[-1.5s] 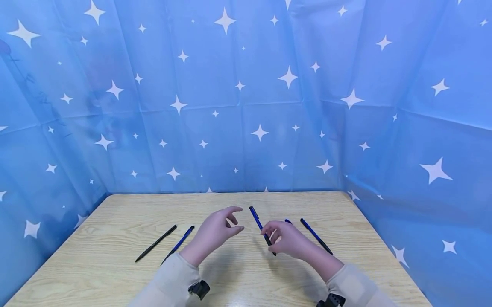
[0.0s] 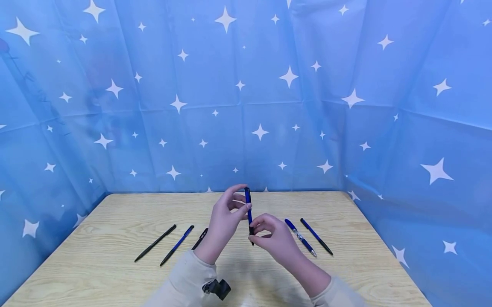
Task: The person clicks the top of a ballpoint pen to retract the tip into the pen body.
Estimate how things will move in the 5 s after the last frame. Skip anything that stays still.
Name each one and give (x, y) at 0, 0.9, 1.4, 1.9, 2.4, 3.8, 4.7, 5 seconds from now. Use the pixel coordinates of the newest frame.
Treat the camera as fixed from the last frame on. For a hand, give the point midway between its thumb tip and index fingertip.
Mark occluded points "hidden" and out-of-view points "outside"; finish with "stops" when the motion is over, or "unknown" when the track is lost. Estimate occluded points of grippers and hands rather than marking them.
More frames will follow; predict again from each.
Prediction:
blue pen with black grip: (250, 216) (250, 220) (250, 221) (251, 223) (264, 219) (278, 240) stops
left hand: (254, 195) (256, 200) (256, 202) (254, 203) (241, 219) (224, 255) (229, 255) (236, 253)
right hand: (255, 232) (255, 235) (255, 236) (258, 240) (272, 234) (285, 252) (283, 255) (287, 251)

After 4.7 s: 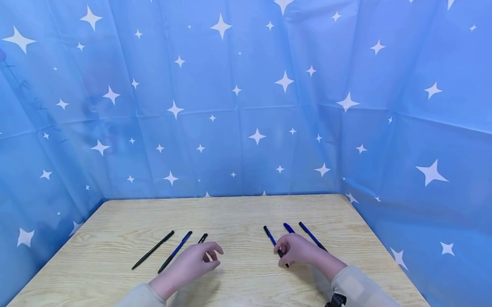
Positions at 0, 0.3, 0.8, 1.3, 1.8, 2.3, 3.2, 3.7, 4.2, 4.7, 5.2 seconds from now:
blue and white patterned pen: (289, 229) (289, 229) (289, 229) (298, 244) (297, 243) (297, 246) (269, 242) (260, 240) (256, 231) (253, 226) (254, 227)
left hand: (227, 260) (235, 258) (250, 255) (262, 259) (267, 262) (267, 262) (263, 235) (257, 212) (259, 205) (260, 200) (259, 201)
right hand: (282, 259) (286, 254) (302, 246) (307, 252) (306, 255) (308, 255) (283, 248) (272, 250) (263, 245) (260, 240) (260, 239)

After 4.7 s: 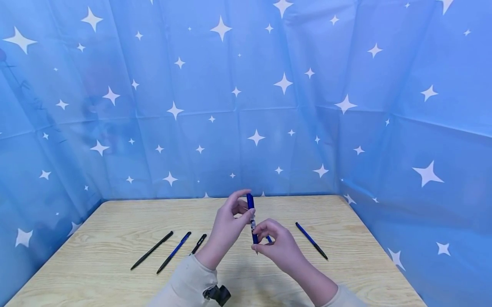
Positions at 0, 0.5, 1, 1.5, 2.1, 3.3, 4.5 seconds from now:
blue and white patterned pen: (253, 223) (253, 223) (255, 226) (254, 226) (254, 225) (286, 230) (292, 242)
left hand: (259, 200) (258, 201) (259, 204) (259, 203) (252, 204) (236, 243) (229, 257)
right hand: (259, 240) (259, 239) (260, 240) (259, 242) (263, 243) (296, 240) (300, 255)

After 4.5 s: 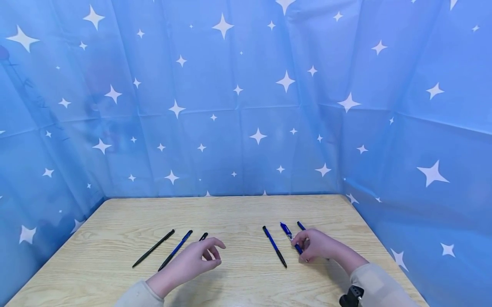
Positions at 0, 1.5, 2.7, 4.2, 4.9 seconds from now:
blue pen with black grip: (301, 226) (314, 240) (311, 239) (258, 230) (248, 228)
left hand: (230, 256) (259, 253) (261, 253) (259, 214) (256, 207)
right hand: (302, 255) (322, 252) (321, 253) (269, 250) (255, 247)

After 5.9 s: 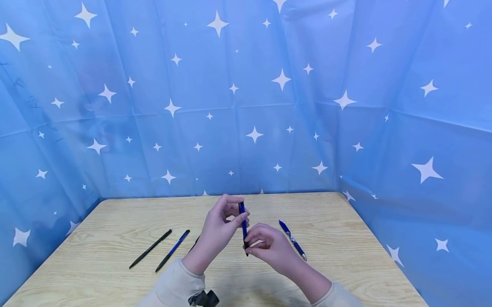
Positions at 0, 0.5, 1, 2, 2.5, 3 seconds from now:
blue pen with black grip: (244, 228) (245, 229) (244, 227) (283, 224) (305, 225) (313, 235)
left hand: (252, 208) (252, 209) (251, 208) (213, 228) (191, 239) (181, 247)
right hand: (251, 246) (252, 247) (253, 247) (291, 240) (312, 240) (323, 248)

